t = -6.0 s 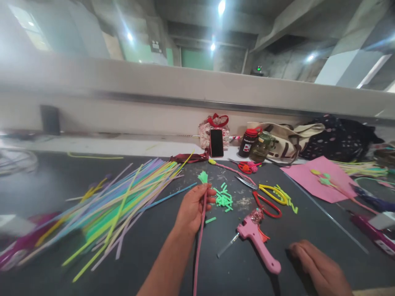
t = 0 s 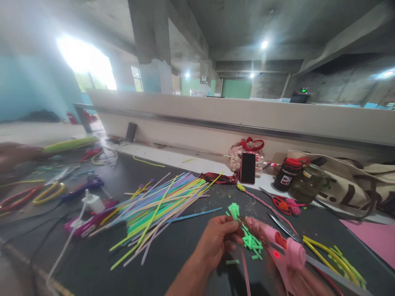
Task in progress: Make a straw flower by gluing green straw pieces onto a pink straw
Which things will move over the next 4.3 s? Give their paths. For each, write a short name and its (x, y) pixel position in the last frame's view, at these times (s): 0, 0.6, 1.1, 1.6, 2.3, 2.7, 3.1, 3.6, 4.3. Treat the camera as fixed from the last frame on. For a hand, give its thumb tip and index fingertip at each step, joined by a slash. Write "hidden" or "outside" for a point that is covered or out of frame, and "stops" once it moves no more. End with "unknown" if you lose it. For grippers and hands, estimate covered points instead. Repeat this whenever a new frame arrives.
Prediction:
pink straw with green flower head: (242, 249) (239, 248) (234, 261) (228, 260) (239, 249) (242, 250) (242, 251) (244, 254) (243, 256)
short green straw piece: (232, 262) (232, 262) (232, 262) (240, 245) (252, 217) (256, 215) (250, 220) (246, 224) (243, 221)
left hand: (240, 224)/(240, 228) (236, 218)/(236, 222) (228, 213)/(230, 214) (226, 214)/(229, 212) (240, 225)/(241, 229) (243, 227)/(245, 233) (243, 227)/(244, 235) (244, 230)/(245, 238) (247, 232)/(246, 242)

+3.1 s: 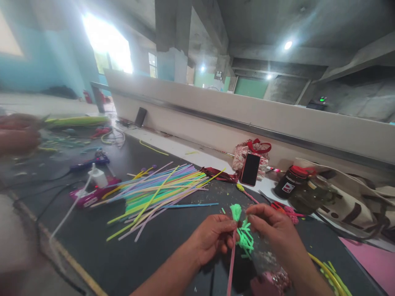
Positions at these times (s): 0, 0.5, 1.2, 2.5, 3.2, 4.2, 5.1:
pink straw with green flower head: (233, 248) (235, 252) (234, 253) (232, 247) (234, 247) (227, 244) (225, 254)
short green straw piece: (247, 219) (242, 222) (239, 219) hidden hidden hidden hidden
right hand: (249, 218)/(247, 217) (245, 219)/(243, 218) (245, 219)/(241, 219) (252, 214)/(252, 208) (234, 224)/(233, 221) (245, 215)/(240, 206) (243, 216)/(240, 205)

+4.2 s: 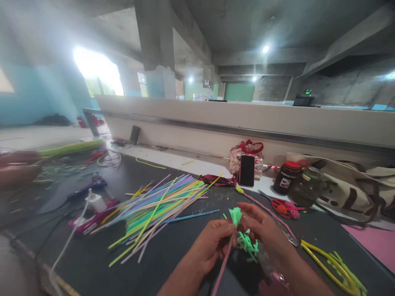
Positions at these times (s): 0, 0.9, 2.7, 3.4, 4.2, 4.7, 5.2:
pink straw with green flower head: (228, 249) (227, 259) (227, 245) (238, 253) (238, 253) (237, 253) (231, 259)
pink hot glue gun: (273, 285) (273, 285) hidden hidden hidden hidden outside
left hand: (237, 225)/(235, 242) (241, 234)/(239, 243) (229, 217)/(232, 222) (237, 226)/(238, 237) (236, 225)/(238, 236) (237, 226)/(238, 239) (227, 216)/(231, 219)

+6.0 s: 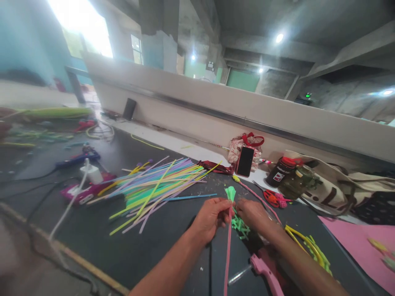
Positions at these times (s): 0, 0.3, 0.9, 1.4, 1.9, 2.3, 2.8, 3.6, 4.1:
short green straw piece: hidden (249, 207) (244, 208) (242, 205) (239, 204) (238, 203) (239, 203) hidden hidden
left hand: (232, 202)/(234, 211) (234, 204)/(235, 213) (237, 210)/(237, 218) (238, 210)/(238, 220) (239, 209)/(237, 220) (239, 208)/(235, 218) (239, 210)/(237, 220) (238, 211)/(234, 220) (238, 207)/(235, 214)
right hand: (241, 211)/(239, 215) (249, 199)/(248, 204) (247, 204)/(245, 203) (243, 204)/(245, 205) (241, 205)/(242, 206) (241, 202)/(242, 204) (241, 201)/(242, 204) (240, 206)/(238, 207) (252, 198)/(248, 193)

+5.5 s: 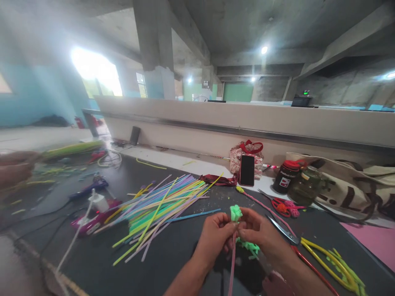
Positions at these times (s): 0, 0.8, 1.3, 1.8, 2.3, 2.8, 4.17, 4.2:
pink straw with green flower head: (234, 249) (230, 244) (238, 243) (239, 242) (235, 260) (234, 261) (237, 271) (237, 271)
left hand: (239, 224)/(237, 230) (233, 218)/(227, 224) (231, 220)/(234, 216) (233, 216)/(235, 224) (245, 238)/(244, 247) (243, 237)/(242, 247) (250, 250)/(250, 259) (250, 250)/(249, 260)
right hand: (240, 235)/(234, 214) (234, 233)/(233, 240) (232, 235)/(233, 244) (233, 236)/(234, 244) (242, 238)/(240, 222) (243, 233)/(240, 226) (250, 252)/(243, 239) (249, 251)/(242, 239)

